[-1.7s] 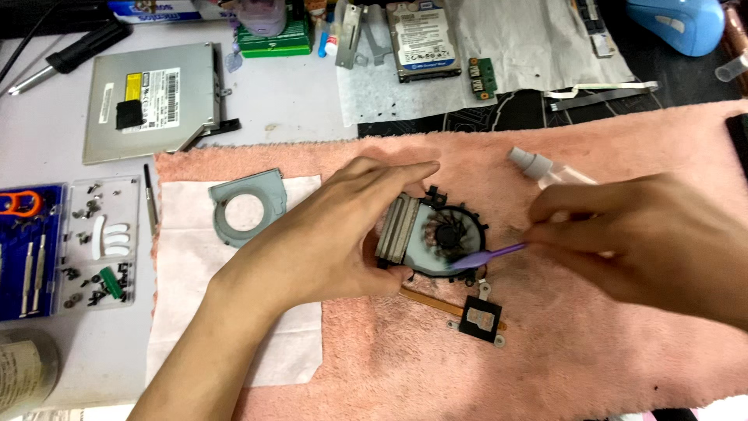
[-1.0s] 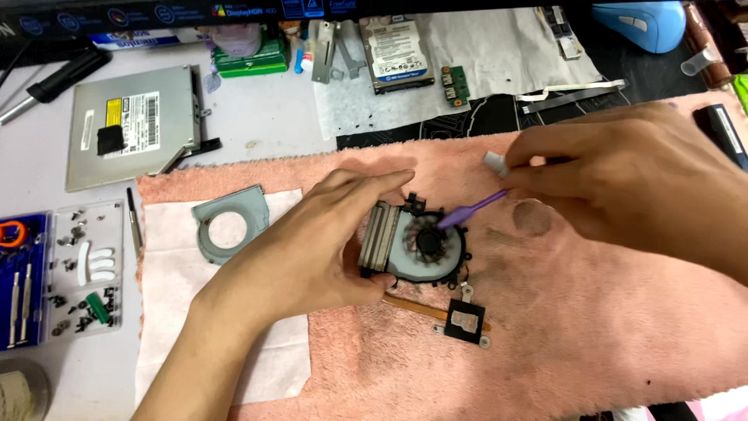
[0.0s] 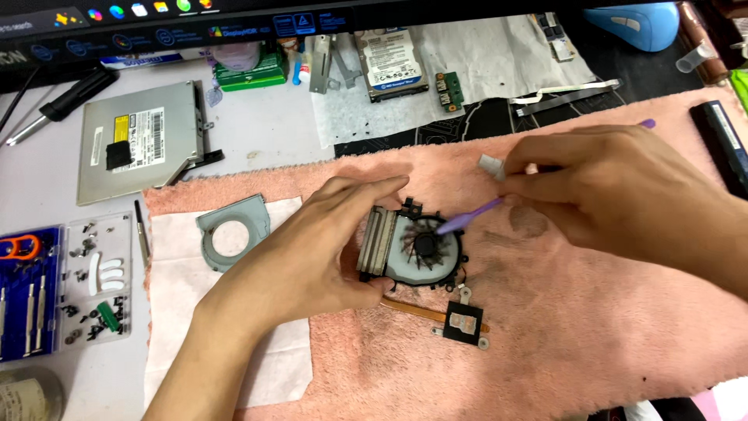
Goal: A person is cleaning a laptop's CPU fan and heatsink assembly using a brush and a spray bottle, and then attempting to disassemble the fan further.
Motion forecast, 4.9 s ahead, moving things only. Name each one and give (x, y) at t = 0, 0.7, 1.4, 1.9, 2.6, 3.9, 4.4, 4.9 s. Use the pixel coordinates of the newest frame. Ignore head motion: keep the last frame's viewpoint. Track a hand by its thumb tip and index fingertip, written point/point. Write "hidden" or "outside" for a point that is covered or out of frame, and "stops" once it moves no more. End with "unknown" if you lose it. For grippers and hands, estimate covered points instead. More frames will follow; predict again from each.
purple toothbrush: (493, 203) (491, 204) (447, 218) (464, 261) (443, 241) (481, 273) (486, 227) (469, 239)
left hand: (386, 291)/(409, 181) (387, 292)/(410, 183) (382, 293)/(408, 185) (383, 293)/(407, 182) (377, 293)/(405, 187) (381, 291)/(402, 188) (384, 294)/(402, 186) (377, 291)/(400, 196)
right hand: (519, 188)/(488, 179) (502, 185)/(511, 195) (477, 211)/(474, 221) (489, 254)/(478, 255) (479, 238)/(473, 252) (507, 283)/(488, 277) (510, 236)/(511, 231) (485, 246)/(479, 244)

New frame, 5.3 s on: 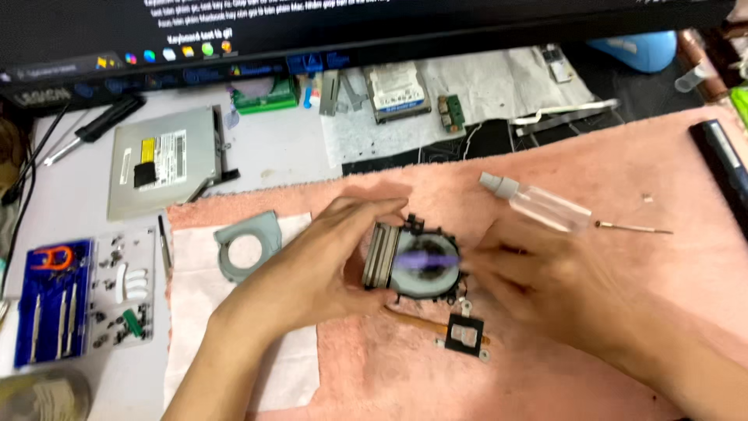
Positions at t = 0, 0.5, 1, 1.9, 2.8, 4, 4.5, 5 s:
purple toothbrush: (450, 260) (477, 290) (504, 247) (502, 269) (506, 275) (680, 294) (624, 280) (624, 280)
left hand: (390, 299)/(411, 210) (389, 306)/(410, 210) (393, 307)/(408, 209) (388, 308)/(407, 211) (391, 308)/(407, 209) (361, 268)/(383, 240) (350, 305)/(370, 247) (373, 295)/(372, 223)
right hand: (468, 271)/(461, 266) (485, 297)/(475, 283) (524, 257)/(518, 243) (526, 275)/(526, 278) (521, 288)/(524, 283) (544, 289)/(510, 262) (434, 311)/(425, 231) (424, 307)/(410, 212)

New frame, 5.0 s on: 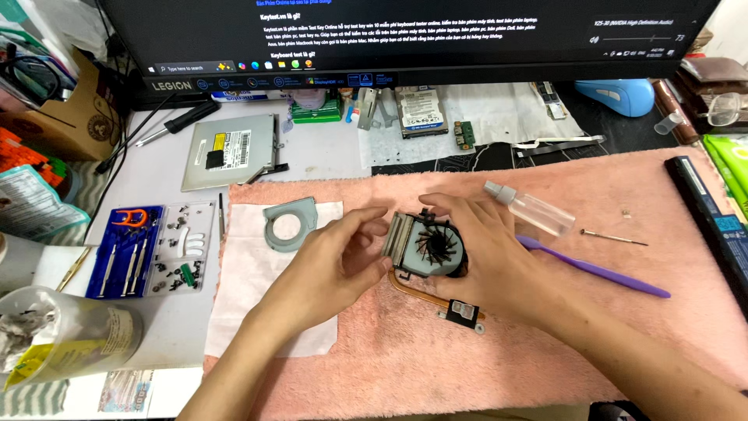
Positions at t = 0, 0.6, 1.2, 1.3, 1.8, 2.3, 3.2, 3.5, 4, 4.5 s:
laptop fan and heatsink assembly: (432, 253) (426, 259) (442, 276) (440, 262) (425, 235) (428, 261) (424, 265) stops
clear spray bottle: (534, 210) (534, 210) (534, 210) (534, 210) (534, 210) (534, 210) (534, 210) (521, 199) (508, 212) (438, 232)
left hand: (388, 264)/(392, 208) (390, 260)/(387, 246) (406, 287)/(396, 264) (401, 269)/(406, 250) (391, 254)/(359, 273) (389, 275)/(388, 284) (387, 289)/(388, 220) (384, 229)/(384, 196) (361, 178)/(387, 177) (353, 184)/(398, 181)
right hand: (428, 287)/(422, 205) (429, 311)/(428, 219) (508, 296)/(500, 260) (514, 279)/(506, 249) (498, 256)/(468, 244) (496, 282)/(465, 270) (566, 228)/(568, 209) (514, 211)/(499, 181) (507, 218)/(478, 197) (442, 245)/(418, 225)

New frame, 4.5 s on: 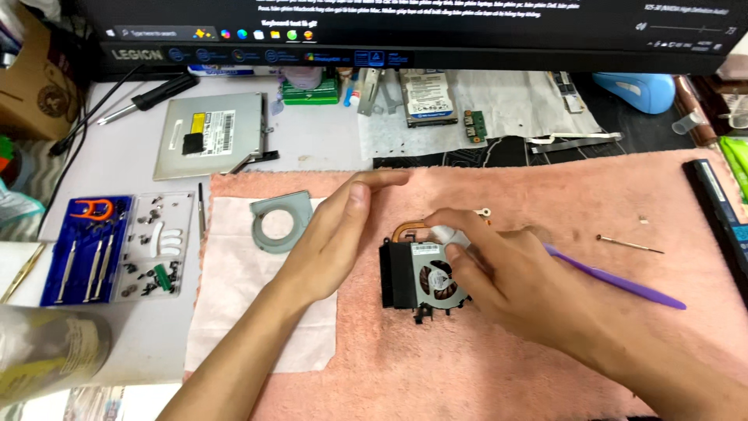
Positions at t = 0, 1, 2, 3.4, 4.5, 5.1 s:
purple toothbrush: (602, 276) (602, 276) (403, 290) (408, 292) (425, 271) (419, 275)
clear spray bottle: (450, 237) (571, 207) (575, 214) stops
left hand: (360, 185)/(406, 179) (406, 285)/(420, 227) (381, 316)/(393, 241) (390, 315)/(393, 240) (382, 310)/(388, 245) (389, 318)/(393, 242)
right hand: (453, 251)/(426, 228) (560, 227)/(560, 177) (456, 286)/(438, 291) (481, 281)/(464, 306) (472, 272)/(454, 273) (496, 268)/(475, 288)

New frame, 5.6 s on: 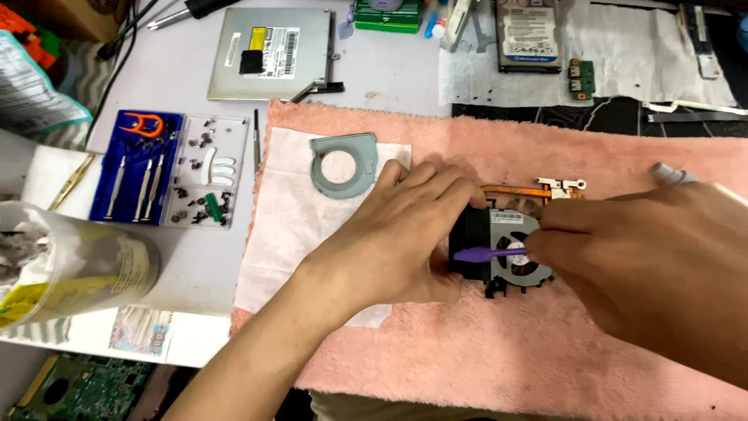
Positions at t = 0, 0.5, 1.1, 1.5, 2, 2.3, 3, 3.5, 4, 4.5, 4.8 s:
laptop fan and heatsink assembly: (505, 239) (501, 238) (501, 237) (484, 232) (500, 247) (499, 251) (504, 250) (505, 247) (505, 248) (506, 243) (509, 243)
purple toothbrush: (514, 251) (503, 255) (502, 252) (475, 244) (481, 219) (478, 233) (492, 234) (508, 233) (497, 230) (498, 219) (499, 214)
right hand: (560, 248)/(569, 267) (591, 256)/(569, 280) (582, 260)/(560, 273) (556, 242)/(533, 260) (534, 212)/(516, 234) (537, 238)/(527, 245) (567, 240)/(545, 246) (550, 221)/(549, 242) (556, 233)/(530, 230) (569, 222)/(532, 226) (584, 213)/(540, 224)

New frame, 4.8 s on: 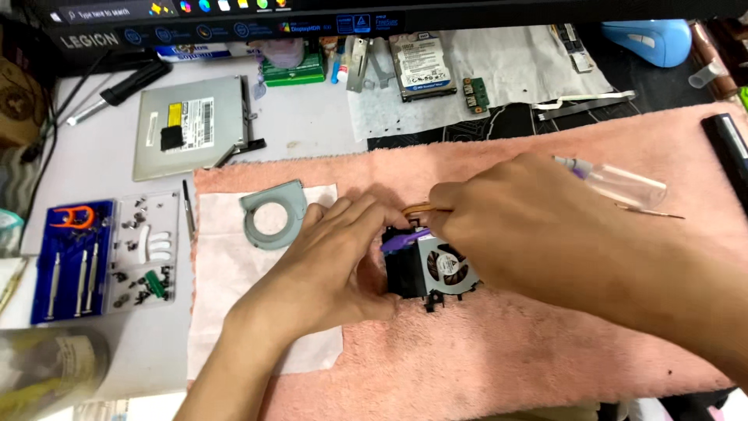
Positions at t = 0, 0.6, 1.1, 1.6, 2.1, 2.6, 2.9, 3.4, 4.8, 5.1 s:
purple toothbrush: (421, 234) (484, 223) (478, 278) (481, 247) (490, 234) (515, 274) (517, 241) (505, 222) (516, 217) (548, 267)
left hand: (391, 311)/(402, 238) (398, 310)/(403, 242) (396, 308)/(403, 237) (389, 311)/(400, 239) (394, 308)/(403, 239) (391, 310)/(406, 237) (388, 309)/(406, 237) (389, 310)/(405, 235) (391, 310)/(416, 215) (391, 312)/(412, 213)
right hand: (490, 219)/(458, 235) (512, 226)/(500, 227) (519, 275)/(493, 273) (515, 246)/(501, 252) (512, 237)/(496, 229) (535, 273)/(516, 276) (541, 241)/(536, 238) (524, 225)/(511, 224) (534, 241)/(529, 224) (579, 287)/(567, 277)

